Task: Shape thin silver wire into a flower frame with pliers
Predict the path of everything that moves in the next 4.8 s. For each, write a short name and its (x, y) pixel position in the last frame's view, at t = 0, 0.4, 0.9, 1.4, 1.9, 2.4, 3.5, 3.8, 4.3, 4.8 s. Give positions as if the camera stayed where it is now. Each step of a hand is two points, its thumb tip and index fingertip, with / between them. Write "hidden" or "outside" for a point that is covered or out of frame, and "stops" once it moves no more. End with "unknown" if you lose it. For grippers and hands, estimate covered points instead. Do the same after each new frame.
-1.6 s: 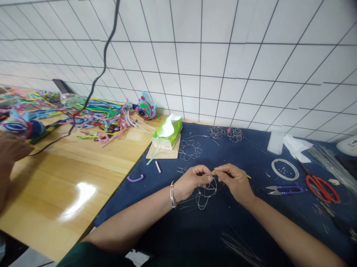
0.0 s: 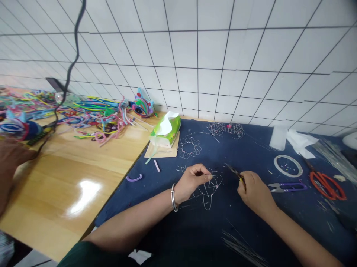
yellow-handled pliers: (239, 177) (232, 188) (232, 189) (230, 188) (230, 188) (229, 189) (232, 192) stops
left hand: (212, 177)/(209, 177) (214, 179)/(211, 180) (216, 182)/(214, 183) (215, 183)/(214, 183) (215, 184)/(214, 185) (216, 185)/(214, 187) (216, 184)/(213, 185) stops
right hand: (242, 183)/(240, 176) (231, 194)/(232, 183) (233, 195)/(232, 184) (234, 196)/(232, 185) (234, 195)/(232, 186) (234, 195)/(232, 187) (231, 196)/(229, 192) (232, 197)/(230, 190) (233, 196)/(231, 188) (232, 195)/(229, 192)

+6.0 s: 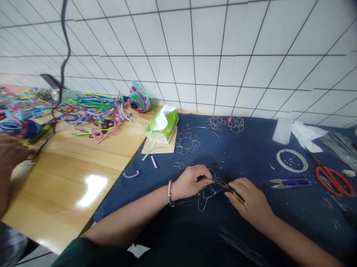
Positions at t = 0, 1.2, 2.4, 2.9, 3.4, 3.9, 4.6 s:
yellow-handled pliers: (230, 189) (229, 189) (241, 181) (259, 180) stops
right hand: (230, 194)/(228, 187) (231, 193)/(230, 187) (240, 188)/(240, 174) (220, 176)/(214, 175) (222, 173)/(217, 175) (220, 174)/(217, 175) (220, 175)/(218, 178)

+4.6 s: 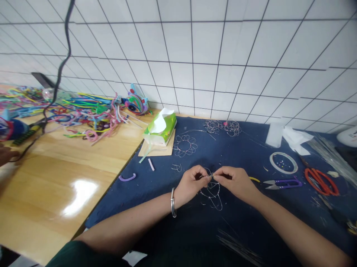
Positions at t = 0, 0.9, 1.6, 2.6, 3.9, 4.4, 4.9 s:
silver wire flower frame: (211, 190) (210, 193) (208, 191) (206, 181) stops
yellow-handled pliers: (253, 179) (253, 179) (241, 185) (226, 176) stops
left hand: (211, 178)/(207, 179) (212, 178)/(213, 176) (206, 172)/(207, 175) (201, 168)/(202, 171) (202, 170)/(203, 174) stops
right hand: (218, 176)/(216, 179) (217, 177)/(216, 181) (247, 196)/(245, 180) (226, 181)/(227, 174) (226, 182)/(228, 178) stops

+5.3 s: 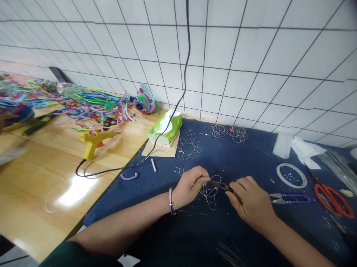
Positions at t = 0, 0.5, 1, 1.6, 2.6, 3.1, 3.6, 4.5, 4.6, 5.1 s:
silver wire flower frame: (211, 191) (211, 188) (211, 190) (211, 192) (211, 179) (211, 172) (212, 172) (208, 180) stops
yellow-handled pliers: (229, 188) (232, 186) (230, 188) (229, 189) (229, 170) (225, 172) (226, 172) (226, 178) stops
left hand: (207, 177)/(208, 181) (205, 177)/(207, 180) (205, 178)/(209, 182) (206, 179)/(209, 183) (204, 172)/(203, 172) (202, 170)/(203, 172) (202, 172)/(206, 172) (202, 171)/(206, 171) (203, 172)/(207, 172) (204, 175)/(208, 176)
right hand: (231, 192)/(231, 190) (232, 191)/(232, 186) (231, 192)/(231, 188) (231, 193)/(232, 192) (228, 177)/(229, 173) (231, 177)/(230, 169) (230, 177)/(230, 169) (228, 182)/(229, 174) (228, 183)/(229, 175) (228, 184)/(230, 179)

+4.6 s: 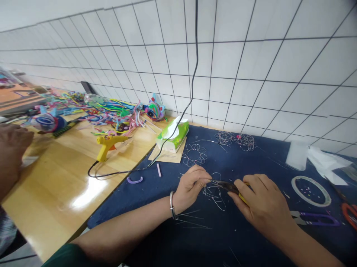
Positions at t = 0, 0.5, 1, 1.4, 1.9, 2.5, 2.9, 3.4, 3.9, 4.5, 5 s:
silver wire flower frame: (214, 189) (215, 190) (215, 189) (215, 189) (215, 190) (214, 190) (215, 190) (215, 191) (214, 188) (219, 180) (220, 180)
yellow-handled pliers: (233, 188) (233, 190) (234, 192) (235, 193) (235, 193) (233, 191) (234, 192) (234, 192) (236, 178) (232, 182) (232, 182)
left hand: (208, 180)/(212, 180) (209, 183)/(213, 184) (208, 186)/(213, 187) (208, 188)/(214, 189) (208, 188)/(214, 189) (208, 186)/(214, 188) (209, 187)/(214, 188) (209, 187)/(215, 190) (206, 176)/(208, 179) (209, 182)/(212, 182) (210, 188)/(215, 186)
right hand: (235, 194)/(236, 185) (235, 194)/(238, 189) (235, 196)/(239, 194) (236, 197)/(240, 197) (236, 197)/(240, 198) (235, 196)/(238, 195) (235, 196)/(239, 196) (235, 196)/(240, 197) (237, 182)/(239, 178) (232, 185)/(231, 178) (232, 186)/(232, 179)

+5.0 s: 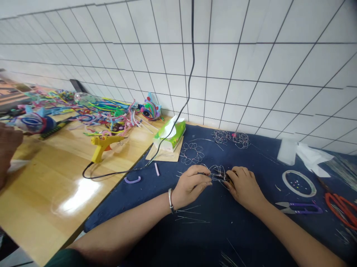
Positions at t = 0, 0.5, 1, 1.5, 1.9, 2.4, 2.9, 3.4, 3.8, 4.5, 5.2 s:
silver wire flower frame: (217, 176) (216, 180) (212, 179) (211, 174) (211, 176) (211, 177) (210, 179) (209, 182) stops
yellow-handled pliers: (228, 178) (228, 177) (233, 172) stops
left hand: (208, 183)/(212, 182) (209, 180)/(211, 179) (207, 175)/(207, 175) (204, 168)/(203, 161) (207, 180)/(209, 167) (205, 175)/(210, 167) (208, 178)/(214, 175) (208, 180)/(212, 179) (208, 182)/(211, 181) (208, 182)/(212, 181) (205, 181)/(210, 181)
right hand: (228, 181)/(228, 176) (230, 181)/(228, 174) (218, 183)/(220, 180) (217, 172)/(217, 181) (217, 174)/(219, 183) (217, 178)/(218, 184) (216, 180)/(216, 185) (217, 181)/(221, 187) (217, 181)/(219, 187) (216, 181)/(218, 187) (214, 182)/(216, 187)

